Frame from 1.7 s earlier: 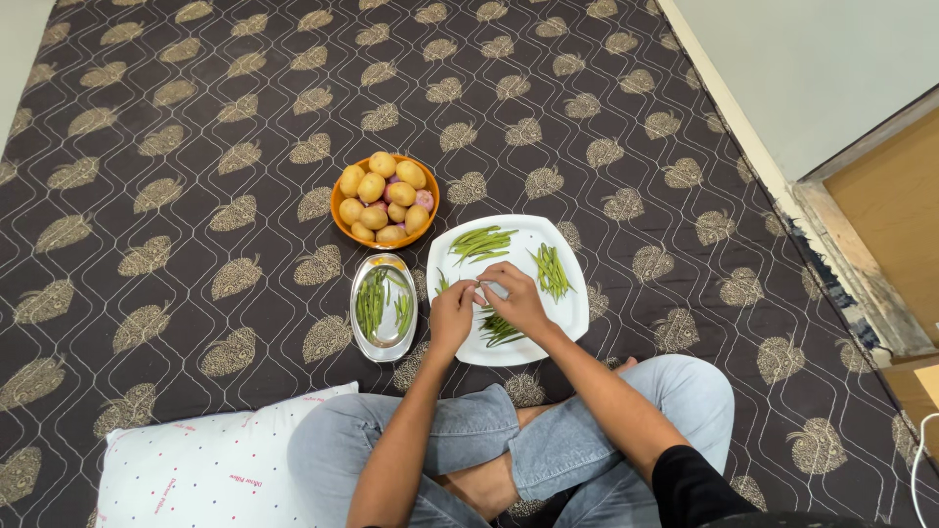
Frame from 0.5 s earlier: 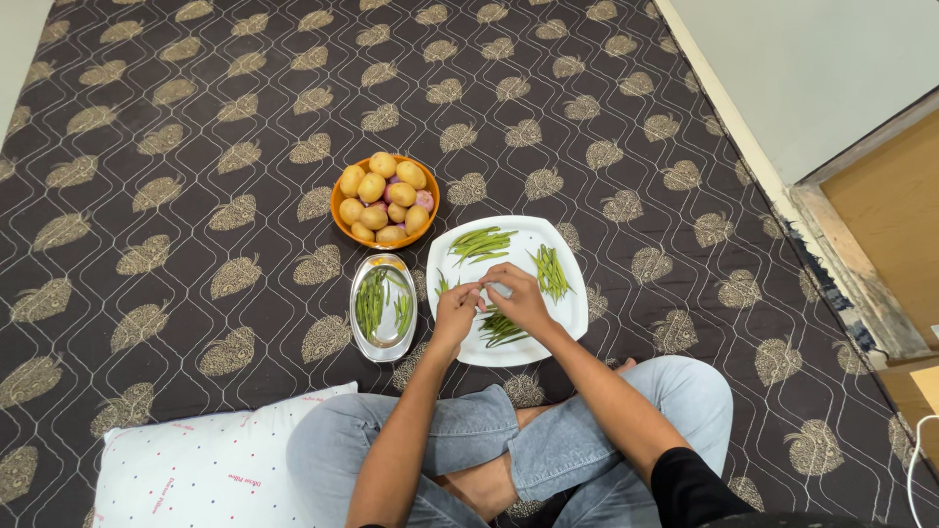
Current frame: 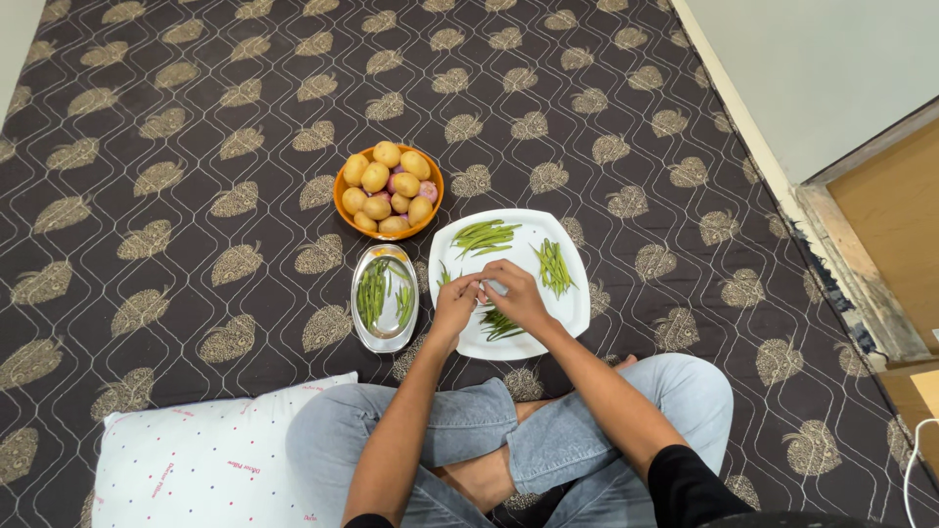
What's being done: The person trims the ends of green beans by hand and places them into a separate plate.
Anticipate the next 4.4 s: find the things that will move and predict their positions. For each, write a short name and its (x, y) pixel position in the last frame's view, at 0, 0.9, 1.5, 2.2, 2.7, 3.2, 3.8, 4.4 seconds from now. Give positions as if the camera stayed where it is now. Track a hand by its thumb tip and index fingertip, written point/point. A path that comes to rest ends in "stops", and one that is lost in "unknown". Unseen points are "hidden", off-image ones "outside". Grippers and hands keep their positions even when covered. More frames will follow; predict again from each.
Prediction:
small crumpled plastic bag: (494, 287) (561, 265) (498, 300) (518, 291) (518, 289) (496, 303) (501, 304) (511, 301)
green bean: hidden hidden hidden hidden (393, 286) (478, 293) (486, 286) (489, 293)
left hand: (477, 284)/(489, 277) (490, 297)/(489, 294) (492, 297)/(483, 280) (396, 315)/(388, 310) (399, 306)/(395, 306) (479, 296)/(484, 287) (486, 298)/(492, 291) (482, 292)/(483, 287)
right hand: (486, 287)/(481, 276) (545, 259)/(542, 252) (503, 286)/(488, 276) (517, 275)/(508, 269) (517, 274)/(509, 266) (491, 300)/(484, 290) (497, 301)/(492, 290) (501, 287)/(496, 282)

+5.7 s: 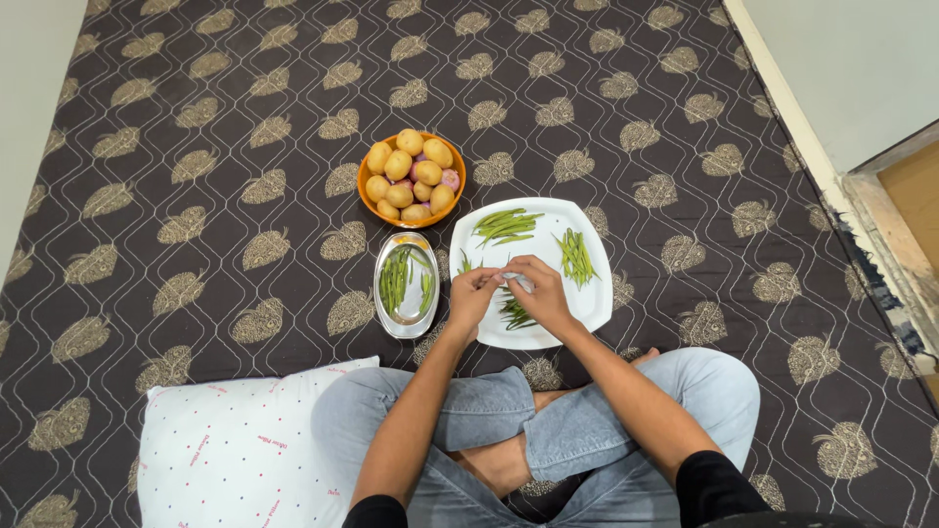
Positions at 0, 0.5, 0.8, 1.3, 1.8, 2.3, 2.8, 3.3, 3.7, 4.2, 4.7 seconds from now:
left hand: (501, 277)/(504, 273) (494, 280)/(500, 273) (495, 282)/(503, 273) (493, 279)/(501, 272) (498, 279)/(503, 274) (499, 276)/(501, 266) (499, 278)/(505, 274) (501, 276)/(506, 271) (504, 280)/(504, 273) (485, 271)/(485, 270) (499, 278)/(501, 276)

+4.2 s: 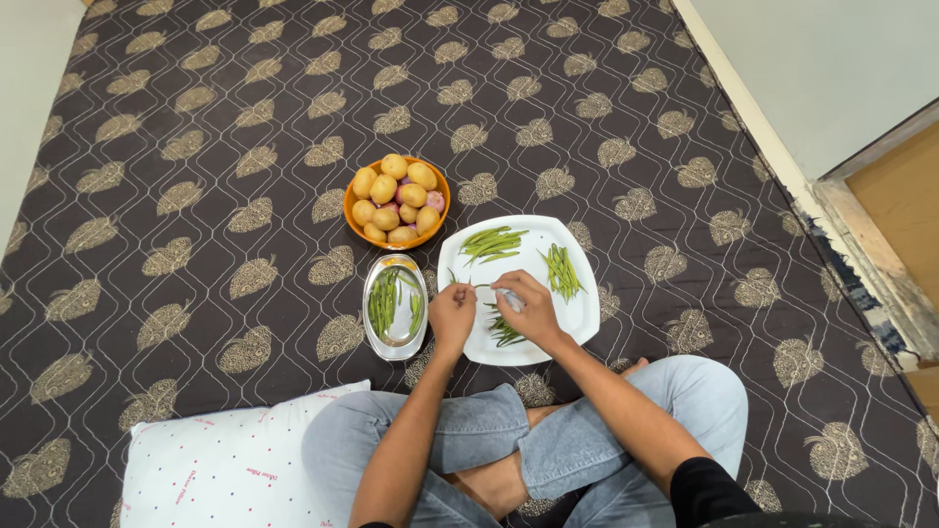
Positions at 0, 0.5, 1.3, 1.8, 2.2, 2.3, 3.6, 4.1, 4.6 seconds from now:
left hand: (472, 289)/(473, 288) (487, 295)/(488, 293) (485, 295)/(487, 295) (489, 296)/(491, 297) (490, 296)/(488, 290) (488, 298)/(485, 285) (489, 296)/(492, 287) stops

